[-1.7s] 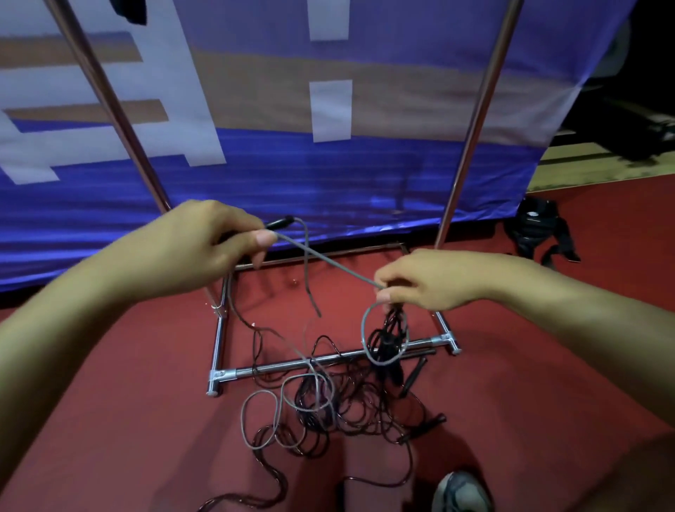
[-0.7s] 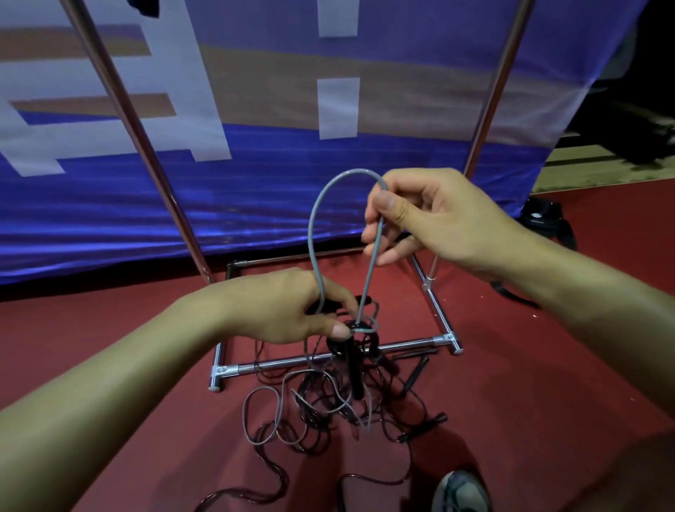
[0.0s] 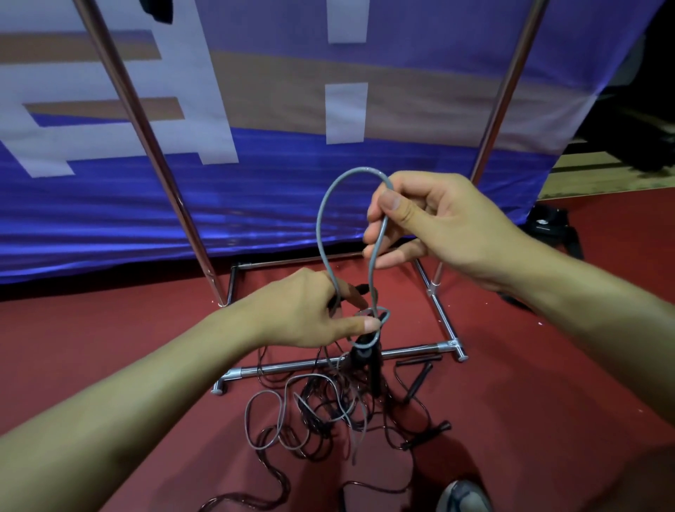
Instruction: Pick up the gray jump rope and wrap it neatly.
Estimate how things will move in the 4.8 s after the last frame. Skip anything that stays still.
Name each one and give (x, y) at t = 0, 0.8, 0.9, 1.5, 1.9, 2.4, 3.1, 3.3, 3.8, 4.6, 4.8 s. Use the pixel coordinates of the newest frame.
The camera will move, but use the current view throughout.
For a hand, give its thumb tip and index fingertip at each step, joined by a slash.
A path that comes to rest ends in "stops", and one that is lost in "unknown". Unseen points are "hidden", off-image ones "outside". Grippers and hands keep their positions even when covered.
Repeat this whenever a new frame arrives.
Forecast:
gray jump rope with black handles: (343, 290) (350, 287) (347, 285) (347, 281) (344, 289) (333, 302) (320, 317) (325, 332) (333, 291) (328, 256) (325, 247)
black jump rope: (367, 359) (356, 360) (354, 361) (361, 343) (358, 340) (368, 333) (357, 339) (359, 343) (362, 333) (351, 347) (349, 347)
left hand: (378, 322)/(368, 305) (361, 305)/(334, 311) (355, 302)/(331, 312) (363, 298)/(349, 305) (353, 311)/(340, 326) (356, 322)/(337, 330) (339, 337)/(320, 362) (340, 355)/(322, 389) (367, 308)/(331, 337) (339, 272)/(322, 288) (337, 262)/(321, 281)
right hand: (380, 196)/(374, 220) (386, 271)/(392, 221) (380, 287)/(383, 214) (383, 266)/(385, 277) (385, 287)/(396, 302) (395, 236)/(393, 258) (392, 239)/(391, 261) (394, 238)/(399, 249) (407, 218)/(414, 231) (388, 295)/(385, 287) (397, 281)/(378, 264)

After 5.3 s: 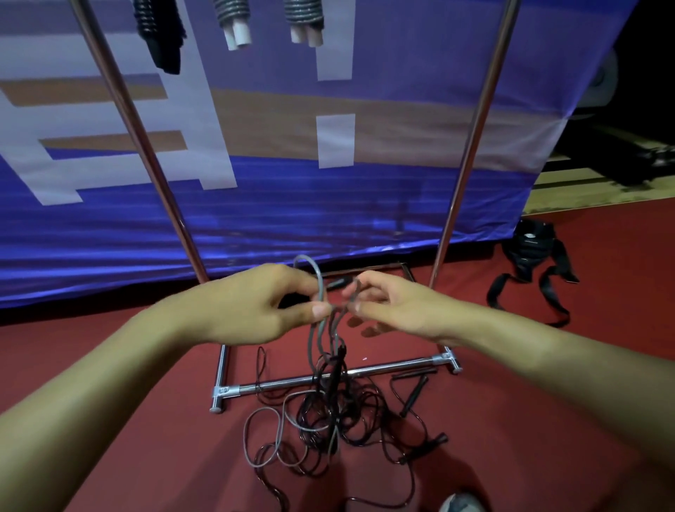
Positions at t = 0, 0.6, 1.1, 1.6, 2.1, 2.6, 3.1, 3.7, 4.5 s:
gray jump rope with black handles: (322, 293) (315, 286) (324, 262) (311, 282) (302, 286) (347, 293) (328, 285) (294, 227) (305, 228)
black jump rope: (335, 391) (342, 421) stops
left hand: (335, 308)/(308, 327) (295, 287)/(265, 318) (338, 296)/(336, 276) (239, 249)/(231, 271) (259, 241)/(252, 191) (367, 281)/(381, 297) (356, 264)/(367, 274) (295, 174)/(311, 194) (313, 176)/(323, 206)
right hand: (349, 307)/(344, 298) (357, 286)/(378, 290) (345, 255)/(359, 284) (398, 263)/(415, 289) (379, 242)/(393, 291) (406, 169)/(404, 180) (384, 231)/(385, 231) (325, 243)/(324, 286) (303, 259)/(298, 274)

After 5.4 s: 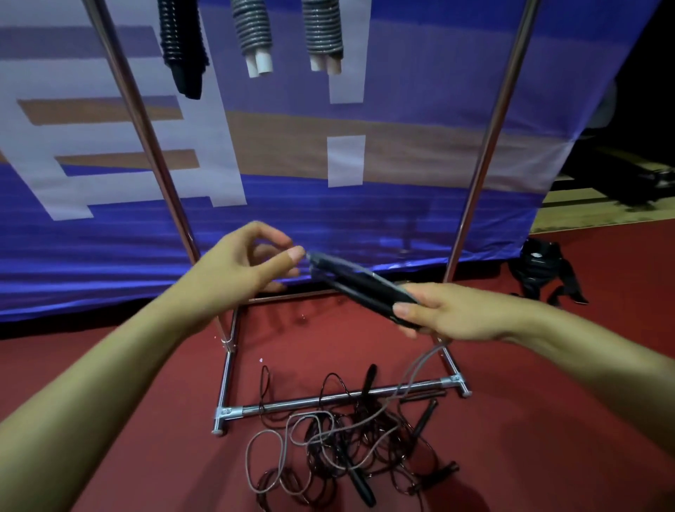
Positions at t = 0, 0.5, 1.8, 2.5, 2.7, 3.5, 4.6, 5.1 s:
gray jump rope with black handles: (364, 287) (370, 331) (375, 349) (332, 260) (326, 266) (384, 347) (359, 271) (351, 273)
left hand: (301, 251)/(293, 249) (381, 355)/(353, 345) (379, 363)/(342, 368) (339, 269)/(315, 292) (328, 274)/(302, 294) (388, 358)/(354, 364) (367, 281)/(358, 305) (355, 278)/(331, 299)
right hand: (389, 307)/(399, 325) (386, 304)/(388, 340) (387, 303)/(406, 321) (371, 308)/(363, 317) (380, 296)/(381, 308) (385, 330)/(391, 326) (383, 281)/(383, 279) (381, 292)/(377, 315)

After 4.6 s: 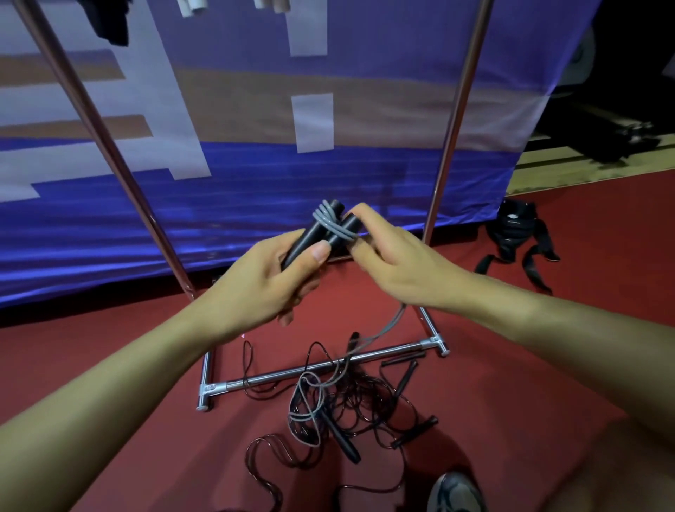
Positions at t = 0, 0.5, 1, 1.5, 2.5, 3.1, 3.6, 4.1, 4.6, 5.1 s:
gray jump rope with black handles: (320, 234) (314, 237) (326, 269) (339, 270) (320, 225) (343, 221) (339, 238) (320, 213) (312, 194) (357, 310)
left hand: (327, 244)/(319, 269) (318, 243)/(295, 267) (333, 283)/(315, 290) (330, 287)/(327, 276) (329, 245)/(327, 255) (323, 242)/(341, 189) (322, 251)/(315, 214) (314, 220)/(326, 242) (291, 208)/(305, 215) (348, 334)/(340, 324)
right hand: (346, 244)/(345, 241) (347, 256)/(344, 280) (339, 279)/(355, 283) (346, 277)/(351, 303) (354, 237)/(354, 258) (340, 233)/(341, 247) (346, 237)/(349, 236) (317, 259)/(300, 243) (349, 254)/(346, 278) (347, 281)/(366, 293)

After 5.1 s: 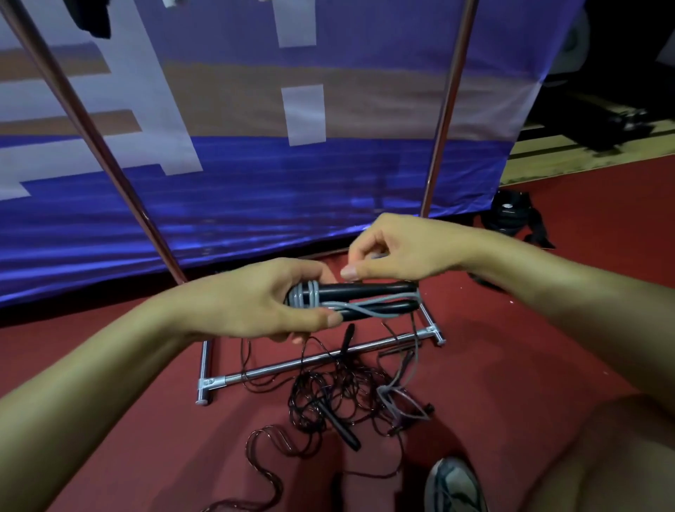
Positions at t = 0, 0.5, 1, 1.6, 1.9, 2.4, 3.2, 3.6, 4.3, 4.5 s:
gray jump rope with black handles: (348, 299) (318, 265) (316, 254) (305, 228) (341, 294) (339, 288) (333, 259) (315, 241) (325, 285) (327, 303)
left hand: (339, 323)/(331, 313) (323, 286)/(319, 278) (306, 214)/(317, 260) (291, 224)/(298, 238) (331, 312)/(324, 310) (332, 315)/(322, 294) (329, 237)/(325, 273) (303, 225)/(310, 244) (315, 300)/(301, 301) (306, 329)/(292, 315)
right hand: (337, 271)/(358, 283) (331, 249)/(311, 258) (328, 269)/(295, 241) (330, 272)/(331, 303) (374, 312)/(379, 312) (332, 239)/(349, 268) (332, 279)/(322, 309) (350, 296)/(350, 329) (360, 318)/(346, 318) (359, 306)/(369, 318)

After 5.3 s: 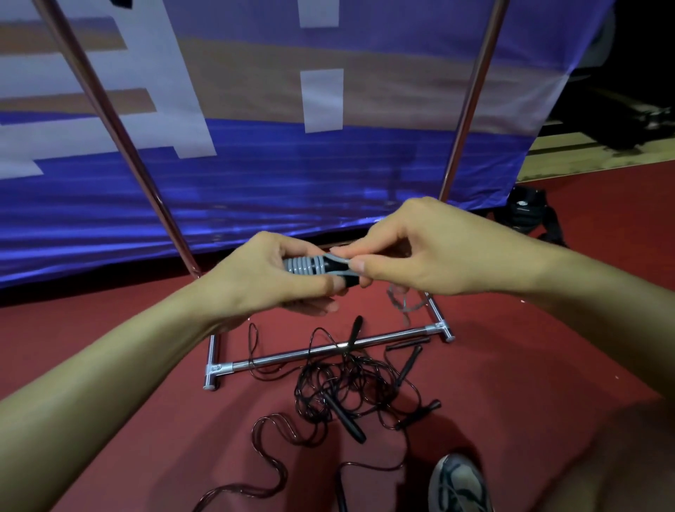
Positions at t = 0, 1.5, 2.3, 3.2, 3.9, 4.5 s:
gray jump rope with black handles: (332, 267) (306, 226) (340, 287) (334, 242) (327, 243) (343, 317)
left hand: (338, 288)/(340, 275) (311, 219)/(313, 236) (347, 303)/(346, 295) (336, 212)/(334, 239) (328, 221)/(329, 236) (358, 305)/(350, 302)
right hand: (350, 261)/(328, 266) (353, 271)/(346, 321) (344, 252)/(343, 254) (361, 286)/(344, 291) (357, 304)/(361, 326) (363, 261)/(372, 274)

